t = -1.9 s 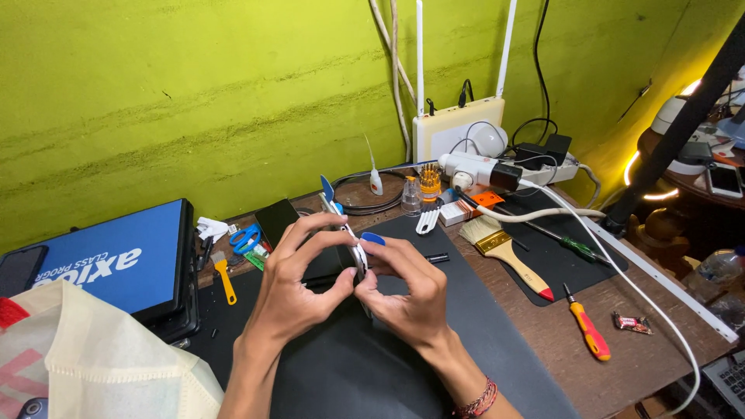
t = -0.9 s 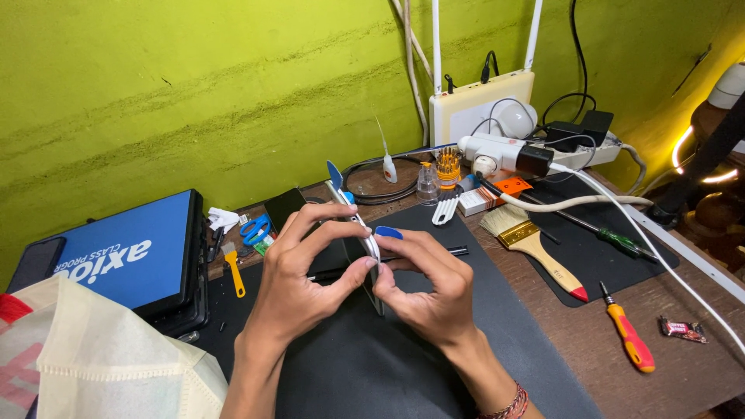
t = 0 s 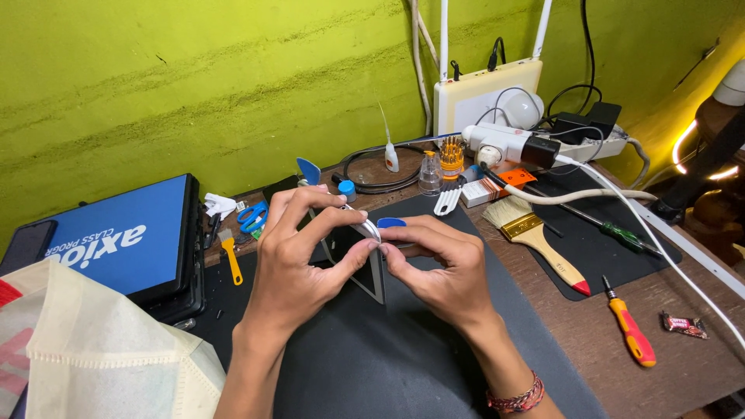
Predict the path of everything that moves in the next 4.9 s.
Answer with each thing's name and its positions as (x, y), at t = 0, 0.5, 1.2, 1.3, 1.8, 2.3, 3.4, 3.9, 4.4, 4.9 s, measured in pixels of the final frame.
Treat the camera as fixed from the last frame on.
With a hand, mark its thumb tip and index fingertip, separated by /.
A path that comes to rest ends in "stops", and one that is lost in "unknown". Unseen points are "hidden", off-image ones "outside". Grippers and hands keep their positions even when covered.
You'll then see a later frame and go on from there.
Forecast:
blue plastic pry pick: (390, 222) (390, 222) (386, 226) (385, 226) (383, 225) (393, 247) (377, 256) (377, 251) (382, 254) (378, 259)
blue plastic pry pick: (309, 170) (309, 174) (303, 176) (302, 176) (296, 178) (286, 176) (290, 180) stops
left hand: (373, 238)/(362, 220) (376, 239)/(367, 221) (370, 248)/(358, 223) (369, 248)/(357, 223) (371, 244)/(358, 222) (371, 232)/(350, 221) (365, 228)/(347, 223) (372, 238)/(352, 226) stops
right hand: (382, 248)/(379, 234) (385, 248)/(380, 231) (379, 251)/(377, 233) (380, 250)/(376, 233) (376, 251)/(374, 233) (387, 257)/(396, 240) (387, 262)/(387, 261) (391, 259)/(385, 254) (384, 265)/(392, 263) (376, 270)/(384, 279)

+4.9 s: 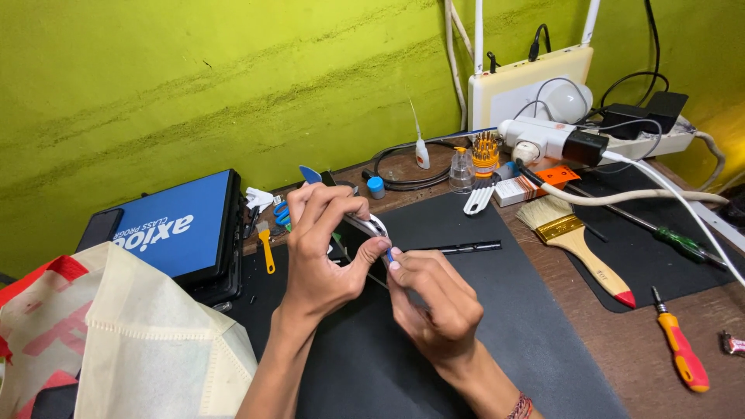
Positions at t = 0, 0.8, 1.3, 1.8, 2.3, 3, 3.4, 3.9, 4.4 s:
right hand: (388, 265)/(395, 274) (391, 254)/(401, 257) (387, 260)/(394, 270) (406, 265)/(408, 264) (409, 262)/(404, 258) (413, 256)/(411, 265) (408, 269)/(412, 277) (401, 260)/(408, 269) (407, 271)/(414, 274)

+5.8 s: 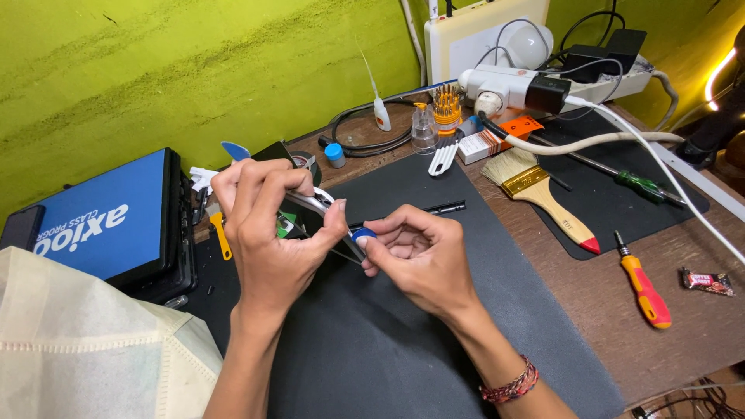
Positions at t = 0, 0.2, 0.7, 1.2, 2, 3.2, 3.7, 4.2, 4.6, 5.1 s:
white tablet: (309, 213) (308, 214) (305, 212) (301, 215) (296, 229) (299, 228) (296, 229) (296, 233) (304, 232) (305, 240)
blue plastic pry pick: (363, 234) (364, 232) (352, 232) (360, 241) (344, 250) (343, 248) (344, 247) (345, 245) (374, 241) (371, 255)
blue plastic pry pick: (236, 151) (236, 152) (236, 149) (231, 154) (212, 171) (220, 164) (217, 167) (217, 170) (224, 169) (226, 176)
left hand: (337, 194)/(308, 196) (336, 194)/(309, 197) (336, 193)/(308, 193) (332, 199)/(302, 200) (320, 209)/(292, 218) (333, 204)/(303, 213) (321, 211)/(300, 217) (329, 213)/(301, 217) (335, 215)/(304, 217) (329, 230)/(300, 231)
right hand: (359, 242)/(368, 238) (357, 239)/(371, 237) (360, 237)/(359, 237) (353, 242)/(366, 242) (349, 256)/(353, 262) (351, 250)/(349, 248) (352, 251)/(347, 256) (352, 248)/(353, 244) (373, 249)/(378, 233) (367, 262)/(375, 250)

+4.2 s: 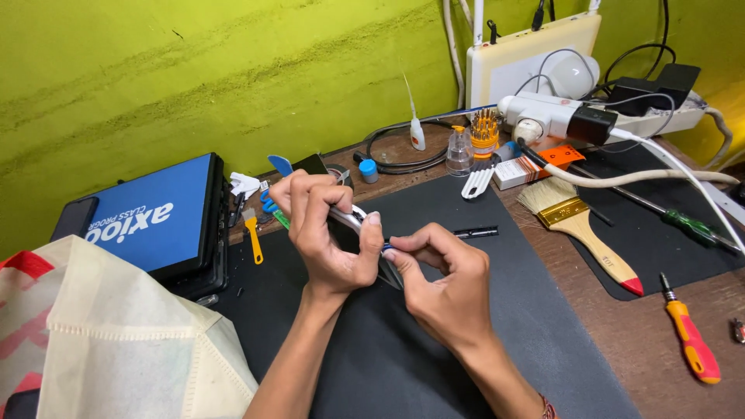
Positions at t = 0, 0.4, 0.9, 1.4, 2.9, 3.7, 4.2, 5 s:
white tablet: (345, 229) (351, 230) (352, 237) (358, 236) (353, 260) (338, 271) (375, 272) (393, 284)
blue plastic pry pick: (387, 247) (413, 246) (410, 259) (395, 268) (409, 266) (419, 255) (450, 232) (474, 232)
blue plastic pry pick: (281, 165) (286, 165) (288, 171) (293, 171) hidden (249, 256) (288, 254) (343, 240)
left hand: (378, 213)/(349, 215) (383, 216)/(352, 216) (376, 229)/(346, 229) (368, 247)/(345, 233) (364, 286)/(335, 263) (302, 288)/(282, 275) (319, 277)/(305, 270) (360, 282)/(335, 258)
right hand: (392, 250)/(395, 246) (412, 253)/(418, 238) (406, 265)/(414, 254) (396, 279)/(407, 276) (400, 268)/(394, 256) (419, 252)/(407, 249) (454, 226)/(446, 213) (479, 227)/(478, 209)

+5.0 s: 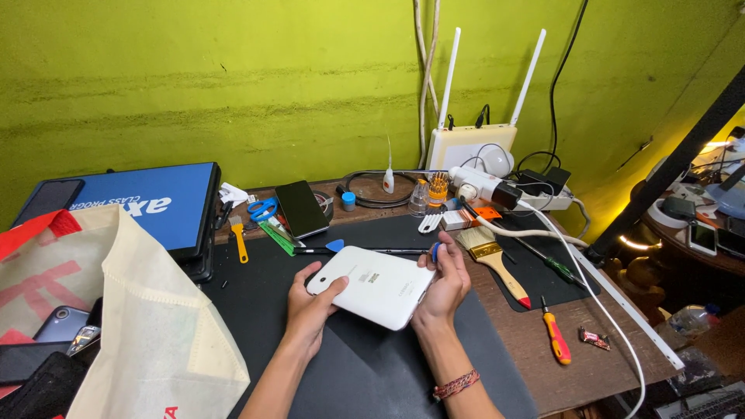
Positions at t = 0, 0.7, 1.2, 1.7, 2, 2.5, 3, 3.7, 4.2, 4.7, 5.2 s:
white tablet: (370, 285) (372, 290) (369, 289) (362, 291) (365, 288) (362, 277) (356, 275) (359, 274) stops
blue plastic pry pick: (435, 251) (436, 253) (425, 258) (404, 285) (411, 278) (421, 266) (411, 269) (411, 292) (423, 303) stops
blue plastic pry pick: (335, 246) (333, 236) (329, 227) (306, 233) (311, 230) (312, 230) (310, 233) (311, 230) stops
left hand: (346, 279)/(321, 262) (352, 287)/(343, 264) (357, 293)/(342, 259) (357, 295)/(330, 258) (363, 303)/(342, 264) (410, 326)/(398, 294) (408, 328)/(405, 294) (420, 317)/(402, 295) (420, 307)/(407, 291) (419, 305)/(406, 296) (414, 310)/(408, 293)
right hand: (440, 248)/(440, 235) (440, 250)/(443, 239) (428, 253)/(428, 244) (409, 279)/(401, 274) (415, 273)/(408, 268) (425, 264)/(424, 256) (415, 262)/(411, 252) (413, 291)/(408, 284) (423, 311)/(410, 299) (420, 311)/(417, 307) (427, 303)/(418, 296)

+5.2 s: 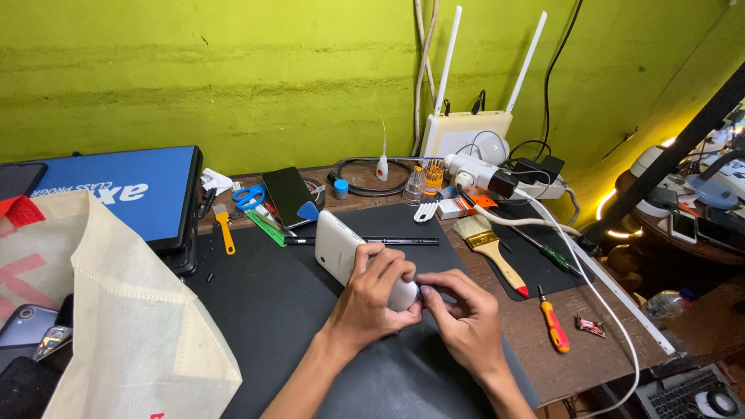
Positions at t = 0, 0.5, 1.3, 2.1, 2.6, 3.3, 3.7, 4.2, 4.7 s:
blue plastic pry pick: (421, 291) (424, 288) (425, 283) (417, 281) (410, 276) (413, 273) (419, 267) (414, 268) (409, 270)
left hand: (412, 297)/(407, 280) (424, 294)/(402, 280) (422, 299)/(405, 279) (420, 298)/(405, 280) (421, 300)/(406, 279) (427, 296)/(409, 275) stops
right hand: (425, 290)/(416, 282) (420, 299)/(428, 275) (426, 288)/(428, 278) (420, 288)/(418, 279) (409, 283)/(408, 274) (417, 282)/(415, 274) (418, 271)/(420, 264) (422, 283)/(418, 280) (412, 276)/(412, 267)

